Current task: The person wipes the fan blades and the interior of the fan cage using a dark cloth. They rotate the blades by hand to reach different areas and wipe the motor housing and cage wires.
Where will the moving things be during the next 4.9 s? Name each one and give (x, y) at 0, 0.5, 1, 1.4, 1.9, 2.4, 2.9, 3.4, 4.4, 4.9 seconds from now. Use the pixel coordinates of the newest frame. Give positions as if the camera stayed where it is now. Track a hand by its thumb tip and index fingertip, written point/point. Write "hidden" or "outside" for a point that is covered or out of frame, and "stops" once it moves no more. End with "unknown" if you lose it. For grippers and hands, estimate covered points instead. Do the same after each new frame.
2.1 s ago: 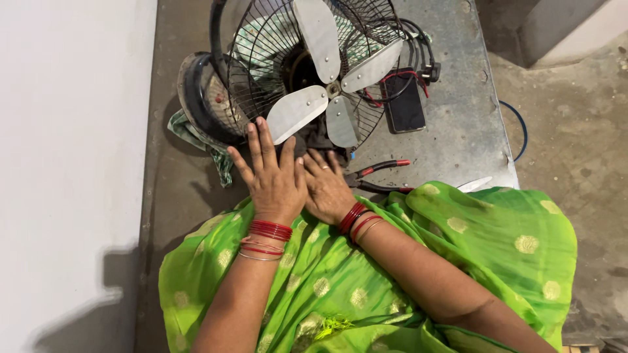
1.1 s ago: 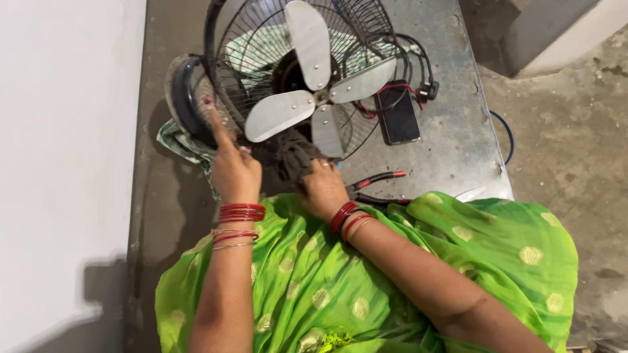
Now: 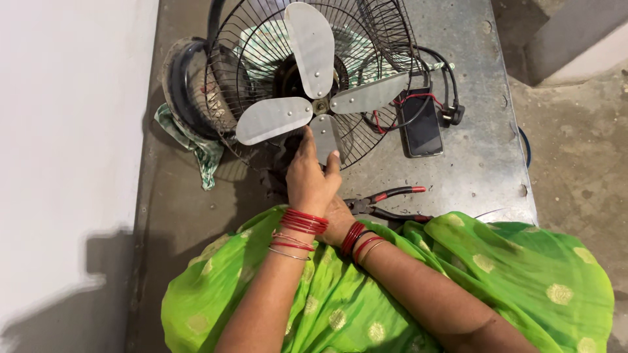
dark cloth: (283, 169) (294, 175) (337, 146) (322, 149) (323, 141) (326, 144) (349, 152) (335, 145) (357, 140) (311, 172)
left hand: (335, 152)/(305, 126) (360, 149)/(331, 128) (322, 132)/(315, 112) (296, 140)/(285, 114) (294, 142)/(284, 118) (318, 158)/(303, 121) (363, 169)/(340, 135) (363, 166)/(337, 137) (294, 146)/(293, 99) (294, 127)/(245, 92)
right hand: (296, 221)/(294, 193) (300, 221)/(298, 194) (328, 183)/(337, 154) (289, 202)/(288, 165) (300, 172)/(304, 144) (315, 177)/(319, 148) (341, 172)/(342, 140) (343, 171)/(343, 142) (362, 157)/(373, 145) (320, 195)/(322, 177)

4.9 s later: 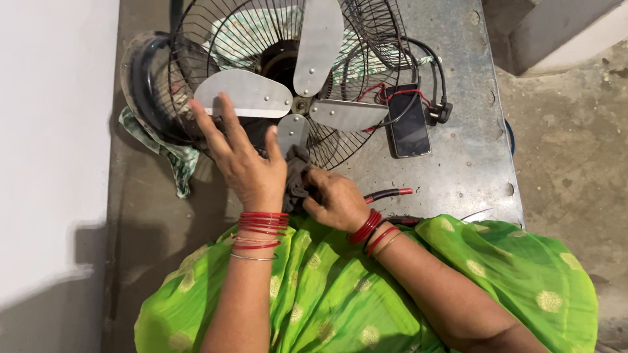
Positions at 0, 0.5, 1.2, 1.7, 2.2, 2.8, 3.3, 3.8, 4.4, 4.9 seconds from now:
black table fan with silver blades: (300, 105) (306, 98) (305, 103) (300, 103) (304, 100) (309, 103) (302, 106) (305, 105) (304, 101) (310, 94)
dark cloth: (297, 175) (307, 115) (323, 151) (325, 136) (325, 138) (324, 155) (319, 167) (330, 163) (337, 167) (344, 157)
left hand: (277, 129)/(220, 93) (280, 147)/(268, 91) (294, 152)/(267, 95) (312, 143)/(274, 100) (312, 154)/(280, 99) (291, 156)/(287, 96) (275, 150)/(282, 95) (320, 168)/(315, 162) (317, 160)/(310, 126) (322, 149)/(319, 130)
right hand: (307, 200)/(309, 180) (310, 153)/(321, 118) (328, 173)/(341, 150) (310, 188)/(315, 148) (317, 168)/(320, 147) (343, 169)/(336, 157) (344, 178)/(337, 170) (337, 177)/(334, 160) (392, 104)/(359, 133) (365, 108)/(369, 114)

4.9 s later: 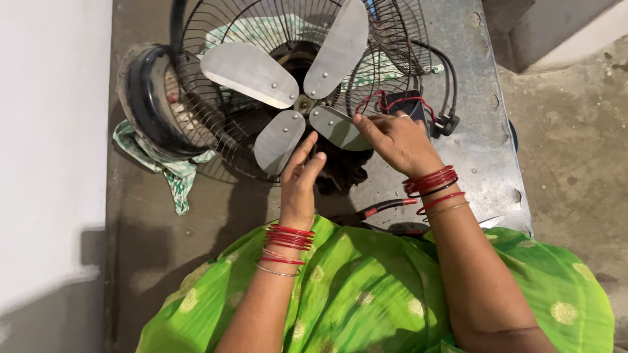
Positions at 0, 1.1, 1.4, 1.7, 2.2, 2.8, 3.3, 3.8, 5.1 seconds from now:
black table fan with silver blades: (304, 104) (299, 115) (303, 112) (307, 106) (312, 100) (323, 96) (314, 132) (314, 137) (317, 136)
dark cloth: (341, 167) (335, 176) (334, 176) (350, 161) (382, 101) (335, 162) (339, 181) (334, 192) (316, 205)
left hand: (319, 159)/(315, 139) (291, 151)/(306, 147) (306, 151)/(310, 141) (331, 159)/(308, 129) (294, 156)/(270, 116) (293, 155)/(283, 120) (278, 150)/(268, 138) (281, 154)/(267, 140) (287, 152)/(272, 140)
right hand: (361, 117)/(365, 122) (379, 110)/(348, 102) (345, 131)/(345, 149) (363, 123)/(356, 117) (382, 110)/(397, 87) (358, 147)/(370, 156) (331, 192)/(346, 202) (360, 179)/(367, 141) (356, 179)/(339, 148)

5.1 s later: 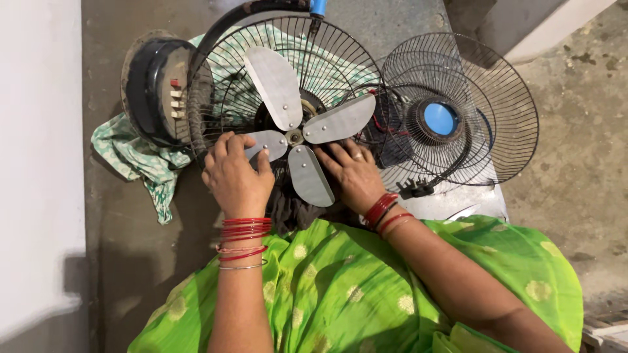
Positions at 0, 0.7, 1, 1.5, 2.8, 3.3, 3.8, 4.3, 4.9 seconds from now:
black table fan with silver blades: (294, 137) (292, 137) (291, 137) (293, 138) (294, 140) (297, 124) stops
dark cloth: (299, 206) (304, 195) (308, 201) (326, 169) (332, 177) (337, 189) (318, 200) stops
left hand: (265, 156)/(249, 145) (265, 159)/(247, 148) (265, 160)/(248, 150) (267, 159)/(248, 147) (262, 163)/(249, 148) (317, 194)/(296, 166) (286, 195)/(279, 193) (287, 188)/(285, 188) (285, 201)/(287, 199)
right hand: (338, 177)/(318, 147) (330, 147)/(325, 138) (318, 169)/(309, 162) (347, 146)/(340, 145) (337, 162)/(338, 152) (349, 187)/(348, 159) (347, 206)/(341, 169) (346, 203)/(344, 167) (350, 206)/(341, 172)

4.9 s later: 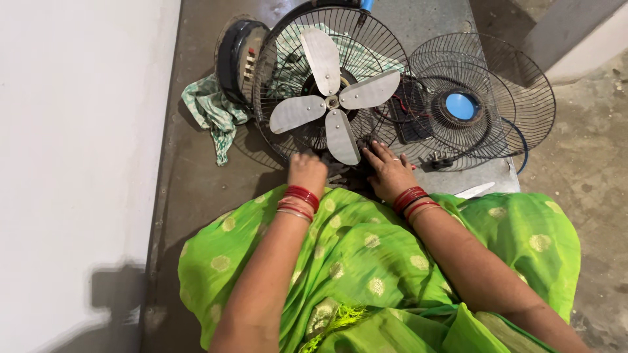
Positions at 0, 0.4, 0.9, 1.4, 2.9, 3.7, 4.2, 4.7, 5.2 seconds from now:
black table fan with silver blades: (332, 102) (335, 105) (336, 105) (334, 103) (331, 112) (339, 115) (333, 116) (326, 125) (327, 128)
dark cloth: (341, 174) (289, 144) (308, 156) (349, 173) (400, 103) (376, 138) (369, 150) (377, 161) (377, 75)
left hand: (315, 172)/(316, 171) (237, 126)/(232, 116) (281, 150)/(276, 146) (345, 181)/(345, 176) (332, 148)/(326, 148) (333, 149)/(328, 148) (322, 149)/(318, 147) (309, 154)/(305, 153) (308, 157)/(306, 157)
right hand: (371, 180)/(366, 149) (374, 164)/(375, 142) (371, 173)/(373, 156) (377, 154)/(377, 152) (432, 82)/(428, 71) (366, 157)/(361, 136) (368, 171)/(361, 167) (412, 137)/(408, 134) (412, 53)/(416, 42)

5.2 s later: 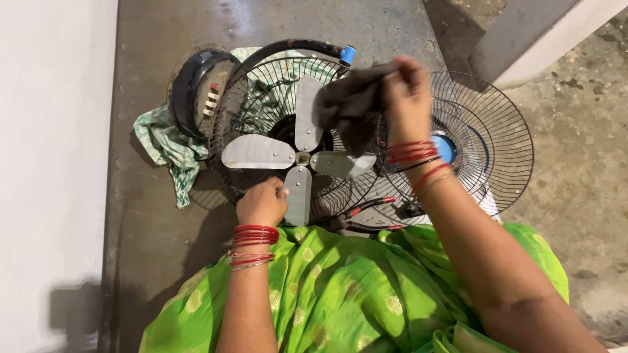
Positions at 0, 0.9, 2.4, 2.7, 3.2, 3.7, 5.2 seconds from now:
dark cloth: (353, 103) (342, 137) (344, 140) (347, 143) (352, 143) (354, 110) (357, 147)
right hand: (389, 79)/(393, 68) (371, 79)/(329, 105) (361, 90)/(330, 112) (348, 105)/(332, 137) (369, 100)/(347, 135) (365, 124)/(350, 100) (376, 158)/(365, 144)

